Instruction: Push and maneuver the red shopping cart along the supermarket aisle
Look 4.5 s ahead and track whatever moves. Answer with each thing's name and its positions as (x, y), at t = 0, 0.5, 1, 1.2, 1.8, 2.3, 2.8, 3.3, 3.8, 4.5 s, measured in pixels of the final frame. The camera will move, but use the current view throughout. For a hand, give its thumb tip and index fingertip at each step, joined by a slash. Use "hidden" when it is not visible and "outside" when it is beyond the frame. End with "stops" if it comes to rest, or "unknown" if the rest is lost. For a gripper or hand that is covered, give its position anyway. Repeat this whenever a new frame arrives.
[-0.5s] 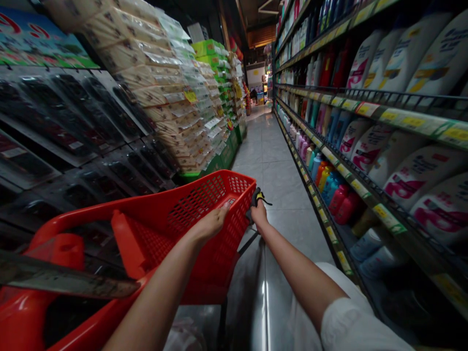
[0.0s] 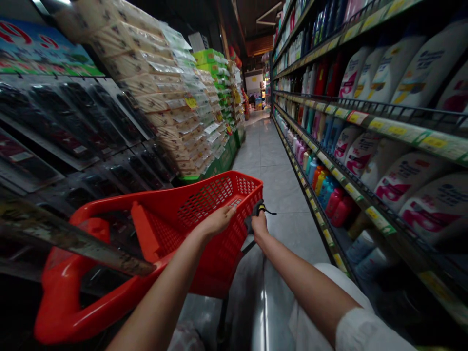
red shopping cart: (186, 232) (179, 238) (168, 241) (180, 235) (121, 284) (119, 284) (125, 279) (125, 278) (132, 266) (98, 279)
gray and yellow cleaning cloth: (257, 212) (230, 210) (230, 208) (218, 215) (180, 245) (179, 249) (197, 244) (211, 231) (208, 229) (168, 247)
left hand: (236, 209)/(239, 217) (202, 240)/(207, 240) (189, 253)/(203, 246) (104, 276)/(132, 253) outside/(71, 262) outside/(64, 268) outside/(68, 267) outside/(68, 267) outside/(68, 259) outside/(86, 245)
right hand: (251, 222)/(249, 208) (241, 225)/(230, 204) (238, 226)/(225, 208) (226, 230)/(215, 211) (193, 261)/(166, 242) (192, 259)/(170, 242) (203, 254)/(196, 227) (225, 248)/(208, 231) (218, 249)/(207, 228) (173, 275)/(160, 241)

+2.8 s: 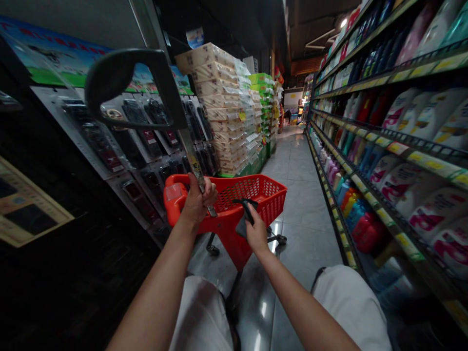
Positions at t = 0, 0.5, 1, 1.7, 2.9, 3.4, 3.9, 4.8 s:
red shopping cart: (230, 209) (230, 208) (230, 205) (216, 206) (229, 202) stops
gray and yellow cleaning cloth: (245, 215) (251, 212) (250, 210) (229, 211) (239, 243) (245, 238) (251, 234) (253, 211)
left hand: (191, 172)/(207, 195) (194, 171)/(208, 195) (192, 168)/(205, 192) (194, 169)/(209, 189) (202, 162)/(213, 185) (203, 162)/(213, 186) (202, 164)/(213, 188) (199, 165)/(209, 189)
right hand: (249, 223)/(246, 204) (260, 227)/(249, 212) (255, 226)/(249, 209) (229, 229)/(225, 205) (235, 262)/(235, 240) unknown

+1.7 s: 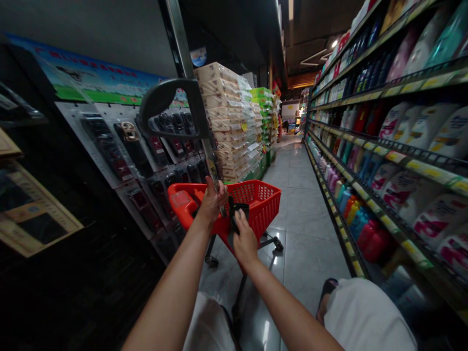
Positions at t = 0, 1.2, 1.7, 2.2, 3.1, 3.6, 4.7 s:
red shopping cart: (228, 212) (240, 208) (239, 204) (241, 205) (240, 205) (240, 207) (244, 205)
gray and yellow cleaning cloth: (237, 217) (246, 251) (252, 246) (257, 242) (260, 218) (251, 235) (268, 230)
right hand: (238, 236)/(233, 212) (242, 272)/(241, 248) unknown

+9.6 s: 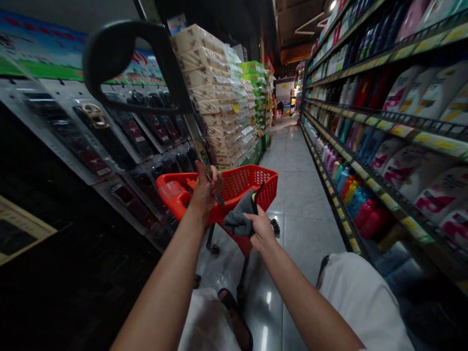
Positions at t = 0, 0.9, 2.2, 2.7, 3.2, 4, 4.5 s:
red shopping cart: (225, 200) (233, 198) (217, 205) (216, 206) (215, 210) (217, 207) (223, 205)
gray and yellow cleaning cloth: (242, 214) (242, 197) (248, 130) (231, 52) (207, 57) (250, 174) (260, 197)
left hand: (198, 158)/(215, 183) (203, 159)/(218, 183) (222, 162)/(243, 150) (219, 163)/(244, 151) (220, 163)/(248, 152) (218, 166)/(246, 155) (218, 163)/(237, 173)
right hand: (243, 216)/(244, 201) (254, 210)/(239, 195) (255, 146)/(245, 126) (232, 75)/(220, 30) (219, 114)/(192, 111) (259, 180)/(245, 167) (268, 206)/(256, 191)

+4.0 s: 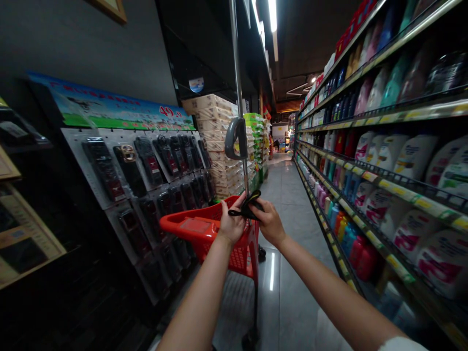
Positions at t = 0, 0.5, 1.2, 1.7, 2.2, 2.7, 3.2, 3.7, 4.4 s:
red shopping cart: (219, 234) (225, 233) (228, 230) (230, 226) (234, 229) stops
gray and yellow cleaning cloth: (249, 207) (257, 227) (267, 225) (274, 224) (269, 218) (257, 222) (249, 228) (256, 223) (236, 213)
left hand: (223, 198)/(246, 190) (224, 197)/(238, 205) (222, 209)/(216, 220) (245, 206)/(240, 216) (228, 215)/(225, 225) (232, 212)/(230, 223) (234, 203)/(239, 221) unknown
right hand: (256, 212)/(245, 201) (263, 236)/(253, 222) unknown

